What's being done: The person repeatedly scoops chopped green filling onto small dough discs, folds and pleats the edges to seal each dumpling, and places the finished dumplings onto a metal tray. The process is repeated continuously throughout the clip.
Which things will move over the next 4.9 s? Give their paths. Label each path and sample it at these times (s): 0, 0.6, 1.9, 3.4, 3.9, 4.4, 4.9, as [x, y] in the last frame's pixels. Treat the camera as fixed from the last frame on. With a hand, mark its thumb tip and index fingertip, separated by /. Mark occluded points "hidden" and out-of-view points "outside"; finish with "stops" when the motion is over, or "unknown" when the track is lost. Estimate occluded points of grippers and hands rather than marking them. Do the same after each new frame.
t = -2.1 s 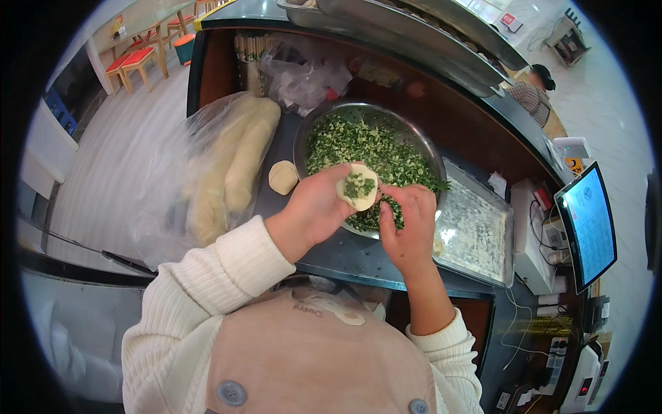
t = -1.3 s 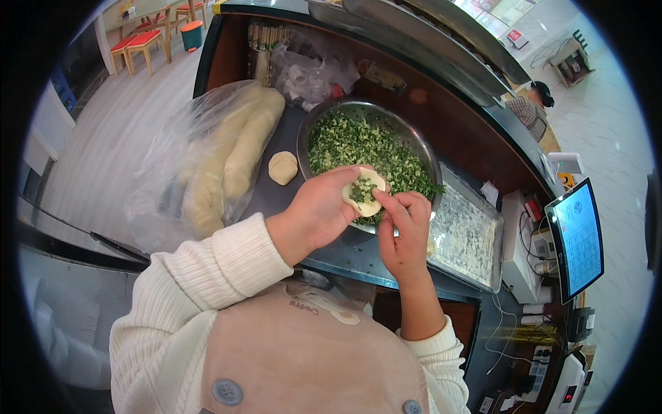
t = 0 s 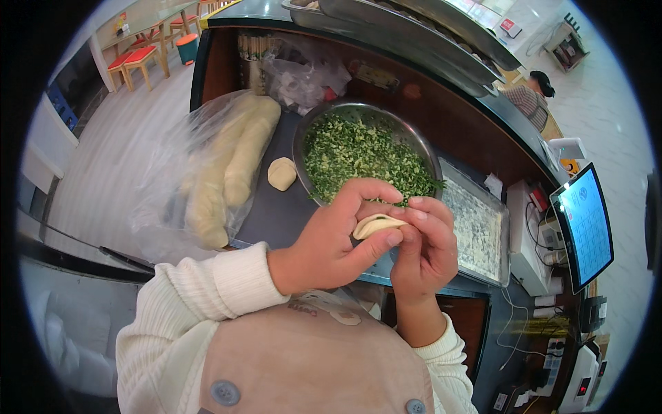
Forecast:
round dough dumpling wrapper: [379, 225] [375, 225] [377, 245] [375, 208] [386, 227] [383, 225] [384, 238]
left hand: [392, 235]/[395, 208] [402, 235]/[409, 225] [378, 220]/[413, 219] [366, 209]/[358, 230] [371, 222]/[362, 240] [393, 263]/[395, 228] [384, 266]/[398, 232]
right hand: [398, 223]/[406, 214] [402, 227]/[406, 204] [398, 213]/[357, 198] [383, 220]/[374, 210] [381, 241]/[384, 232] [389, 236]/[399, 227] [392, 240]/[400, 233]

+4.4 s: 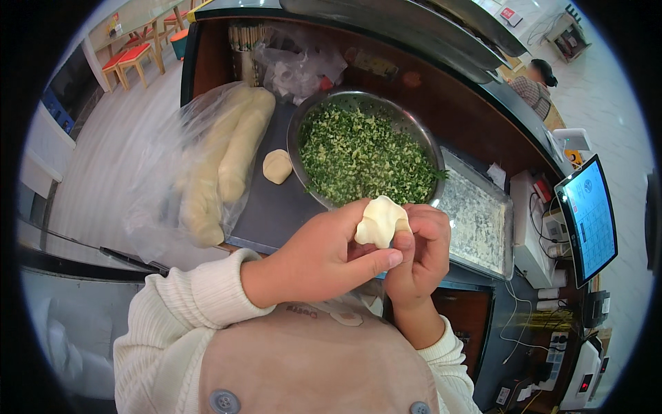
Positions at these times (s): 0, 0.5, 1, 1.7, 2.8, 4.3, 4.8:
round dough dumpling wrapper: [382, 221] [383, 235] [387, 245] [388, 256] [378, 238] [429, 238] hidden
left hand: [393, 262]/[395, 224] [384, 264]/[399, 228] [381, 268]/[404, 233] [379, 271]/[408, 224] [367, 235]/[369, 225] [279, 191]/[279, 190] [273, 185]/[266, 171]
right hand: [389, 233]/[399, 223] [392, 237]/[400, 230] [398, 247]/[401, 238] [402, 250]/[399, 239] unknown

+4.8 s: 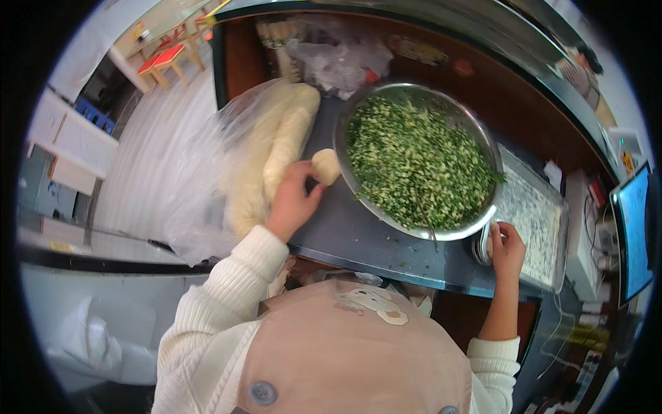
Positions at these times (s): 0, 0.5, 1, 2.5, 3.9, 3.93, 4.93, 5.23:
metal spoon: [428, 220] [406, 225] [437, 204] [432, 210] [419, 219] [420, 220] [436, 211] [442, 197]
round dough dumpling wrapper: [326, 166] [331, 159] [312, 193] [308, 217] [400, 182] [400, 182] [391, 171] [384, 174]
left hand: [322, 185]/[314, 171] [333, 168]/[328, 159] [317, 189]/[322, 175] [318, 202]/[332, 196] [384, 162]/[406, 162] [383, 162]/[404, 162] [374, 149]/[397, 149] [372, 151]/[394, 150]
right hand: [494, 226]/[497, 224] [423, 244]/[426, 229] [444, 208]/[441, 200] [448, 207]/[442, 206] [429, 256]/[429, 243] [426, 259]/[426, 246] [454, 230]/[451, 227] [448, 211]/[446, 205]

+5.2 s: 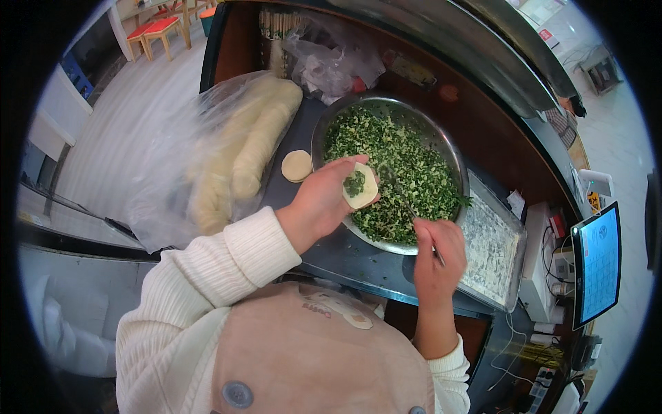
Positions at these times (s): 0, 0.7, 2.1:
metal spoon: [413, 214] [382, 254] hidden
round dough dumpling wrapper: [359, 185] [384, 219] [397, 265]
left hand: [349, 160]/[369, 162] [381, 193]/[406, 201] [400, 247]/[427, 244]
right hand: [415, 228]/[415, 223] [395, 218]/[402, 212] [406, 299]/[411, 224]

